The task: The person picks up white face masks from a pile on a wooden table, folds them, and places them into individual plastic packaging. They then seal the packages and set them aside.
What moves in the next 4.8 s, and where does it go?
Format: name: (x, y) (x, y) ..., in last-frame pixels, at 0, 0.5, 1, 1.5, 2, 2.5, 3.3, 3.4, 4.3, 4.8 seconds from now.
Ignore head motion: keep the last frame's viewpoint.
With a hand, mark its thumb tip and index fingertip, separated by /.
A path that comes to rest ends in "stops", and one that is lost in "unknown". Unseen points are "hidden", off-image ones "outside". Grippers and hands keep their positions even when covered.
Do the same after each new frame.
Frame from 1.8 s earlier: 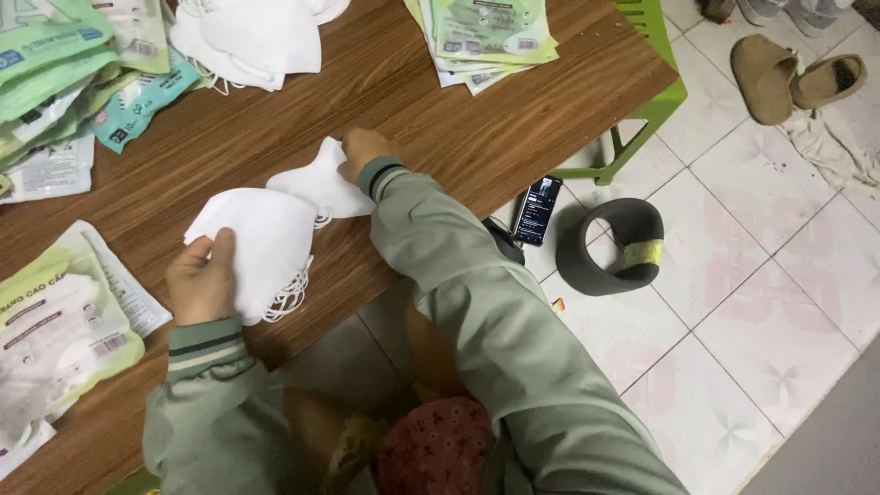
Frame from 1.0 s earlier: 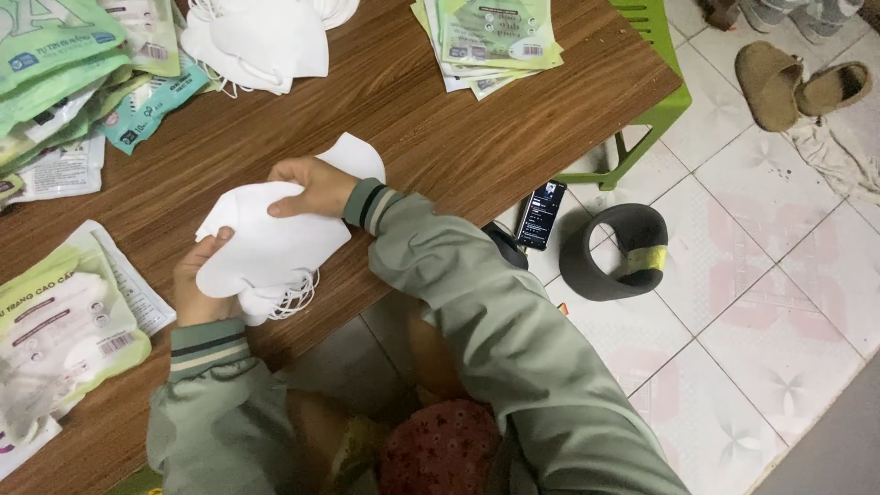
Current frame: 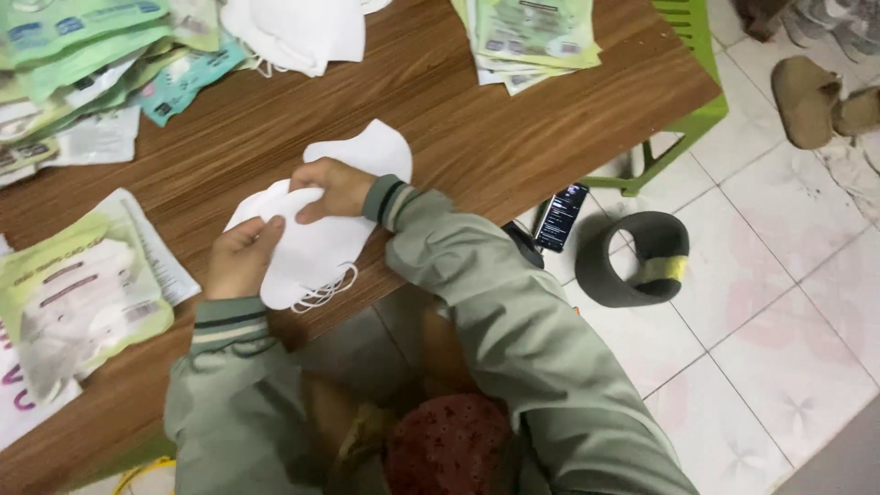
stack of white face masks: (296, 254) (290, 237) (295, 234) (286, 234) (288, 266) (296, 260) (303, 262) (294, 250) (373, 153) (377, 146)
white folded face mask: (364, 151) (347, 161) (354, 165) (335, 133) (298, 236) (307, 241) (243, 223) (195, 214) (241, 219) (272, 222)
left hand: (279, 221)/(284, 224) (258, 222)/(263, 227) (256, 210)/(259, 215) (242, 215)/(237, 185) (241, 208)/(262, 218) (293, 224)/(292, 222) (195, 215)/(201, 225) (157, 218)/(155, 233) (184, 213)/(195, 209) (223, 211)/(232, 204)
right hand: (295, 216)/(287, 196) (357, 151)/(373, 122) (361, 162)/(383, 131) (330, 122)/(350, 93) (272, 219)/(273, 195) (289, 221)/(284, 206) (294, 176)/(296, 182) (280, 195)/(283, 182) (361, 185)/(347, 158) (371, 158)/(380, 104)

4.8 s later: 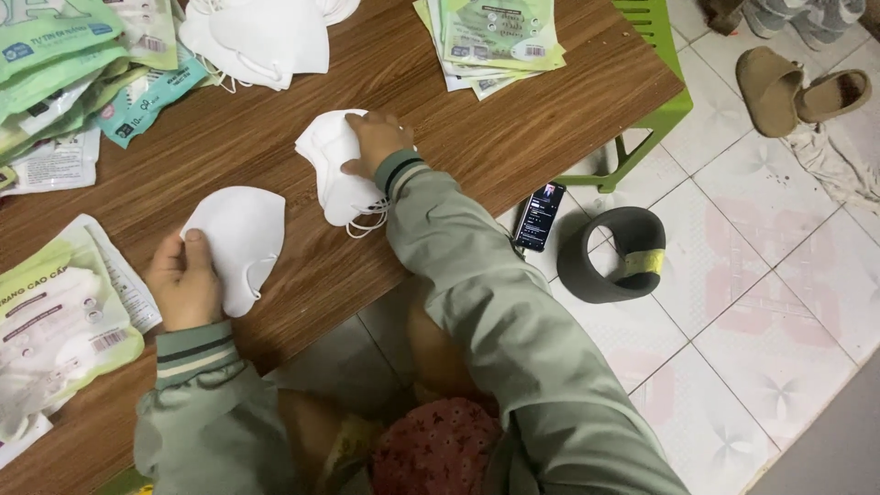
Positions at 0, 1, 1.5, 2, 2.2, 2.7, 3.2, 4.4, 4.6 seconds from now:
white folded face mask: (241, 243) (248, 246) (252, 247) (272, 261) (272, 264) (270, 260) (266, 261) (252, 244) (243, 247)
white folded face mask: hidden (343, 156) (338, 173) (290, 246) (286, 251) (281, 249) (273, 254) hidden hidden
white folded face mask: hidden hidden hidden hidden hidden hidden hidden (325, 173) (297, 224)
left hand: (191, 233)/(201, 225) (207, 230)/(209, 224) (211, 231)/(213, 226) (233, 228)/(241, 223) (235, 228)/(243, 223) (237, 231)/(236, 227) (228, 234)/(230, 232) (207, 233)/(208, 228) (214, 229)/(217, 225)
right hand: (344, 170)/(349, 116) (350, 163)/(352, 128) (330, 144)/(327, 135) (271, 208)/(267, 200) (260, 213)/(256, 207) (251, 204)/(248, 194) (254, 219)/(236, 203) (317, 131)/(321, 113) (287, 177)/(282, 165)

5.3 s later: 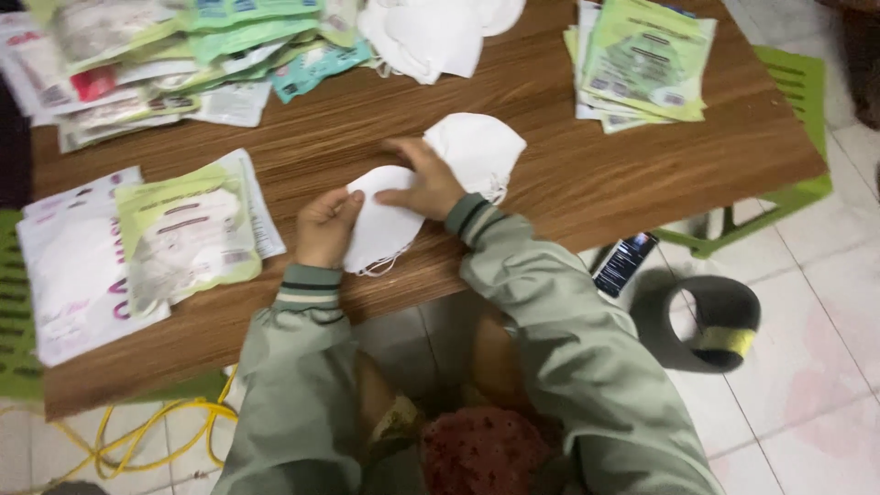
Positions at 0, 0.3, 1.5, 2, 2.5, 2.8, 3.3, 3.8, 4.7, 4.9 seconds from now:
small bunch of white face masks: (381, 220) (390, 247) (397, 286) (399, 269) (408, 253) (424, 249) (380, 188) (388, 198) (355, 204) (360, 216)
white folded face mask: hidden hidden hidden hidden hidden hidden hidden (449, 150) (432, 133) (401, 174)
left hand: (357, 194)/(359, 189) (386, 194)/(379, 182) (438, 219)/(414, 225) (436, 204)/(398, 199) (422, 190)/(388, 142) (431, 212)/(428, 205) (352, 165)/(341, 127) (367, 176)/(379, 157) (341, 164)/(340, 163) (336, 152)/(351, 163)
right hand: (376, 197)/(383, 141) (367, 209)/(370, 210) (503, 319)/(502, 319) (438, 257)/(436, 252) (409, 220)/(405, 212) (419, 222)/(413, 202) (494, 150)/(500, 141) (454, 165)/(476, 105) (450, 112)/(450, 107) (417, 143)/(415, 138)

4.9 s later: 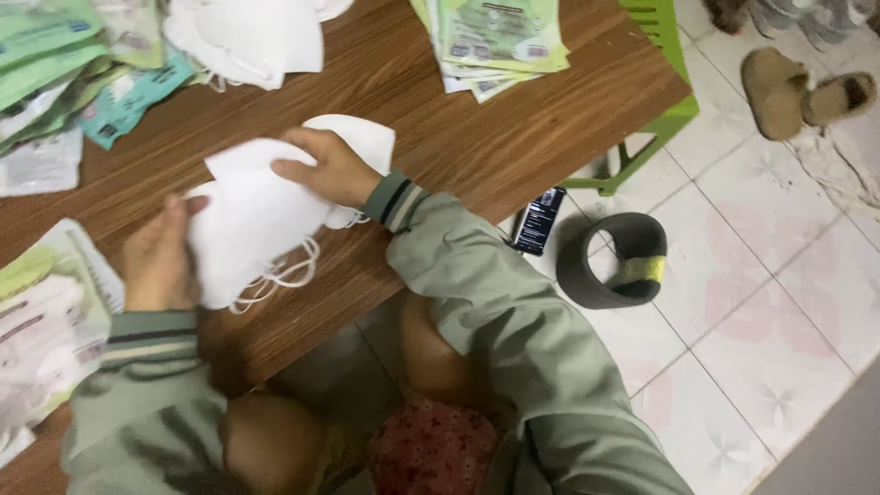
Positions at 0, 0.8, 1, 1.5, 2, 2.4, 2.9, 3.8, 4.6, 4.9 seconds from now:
small bunch of white face masks: (234, 258) (258, 232) (256, 232) (254, 235) (254, 235) (255, 238) (258, 239) (240, 238) (230, 243) (251, 246)
white folded face mask: (268, 199) (258, 232) hidden hidden hidden hidden hidden hidden hidden hidden
white folded face mask: hidden hidden hidden hidden hidden hidden (329, 156) (297, 154) (294, 168) (289, 203)
left hand: (176, 197)/(203, 202) (209, 203)/(215, 202) (211, 199)/(220, 200) (206, 201)/(218, 202) (205, 207)/(216, 210) (207, 205)/(217, 209) (208, 203)/(224, 220) (193, 205)/(209, 212) (185, 204)/(195, 206) (214, 196)/(221, 196)
right hand: (272, 162)/(270, 156) (301, 140)/(305, 125) (324, 155)/(346, 99) (328, 158)/(335, 95) (341, 143)/(334, 126) (342, 146)/(344, 107) (344, 144)/(337, 111) (309, 115)/(309, 113) (297, 120)/(296, 122) (282, 156)/(287, 154)

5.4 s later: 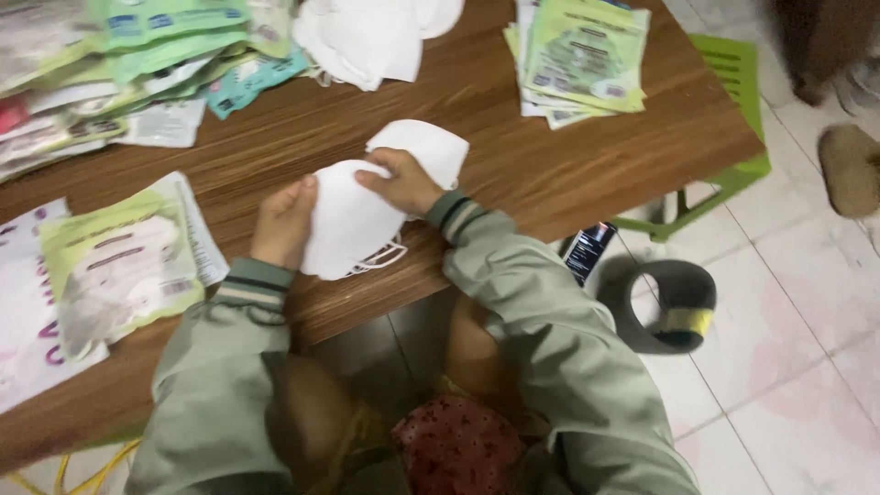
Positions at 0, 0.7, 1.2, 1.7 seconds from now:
small bunch of white face masks: (344, 227) (330, 215) (329, 217) (321, 214)
white folded face mask: (351, 217) (329, 215) (328, 217) (320, 214)
white folded face mask: hidden (403, 159) (402, 160) (396, 142)
left hand: (317, 177)/(329, 182) (295, 178)/(305, 187) (294, 178)/(303, 186) (286, 178)/(298, 185)
right hand: (354, 174)/(357, 171) (402, 164)/(426, 120) (408, 155)/(417, 121) (423, 111)/(425, 107)

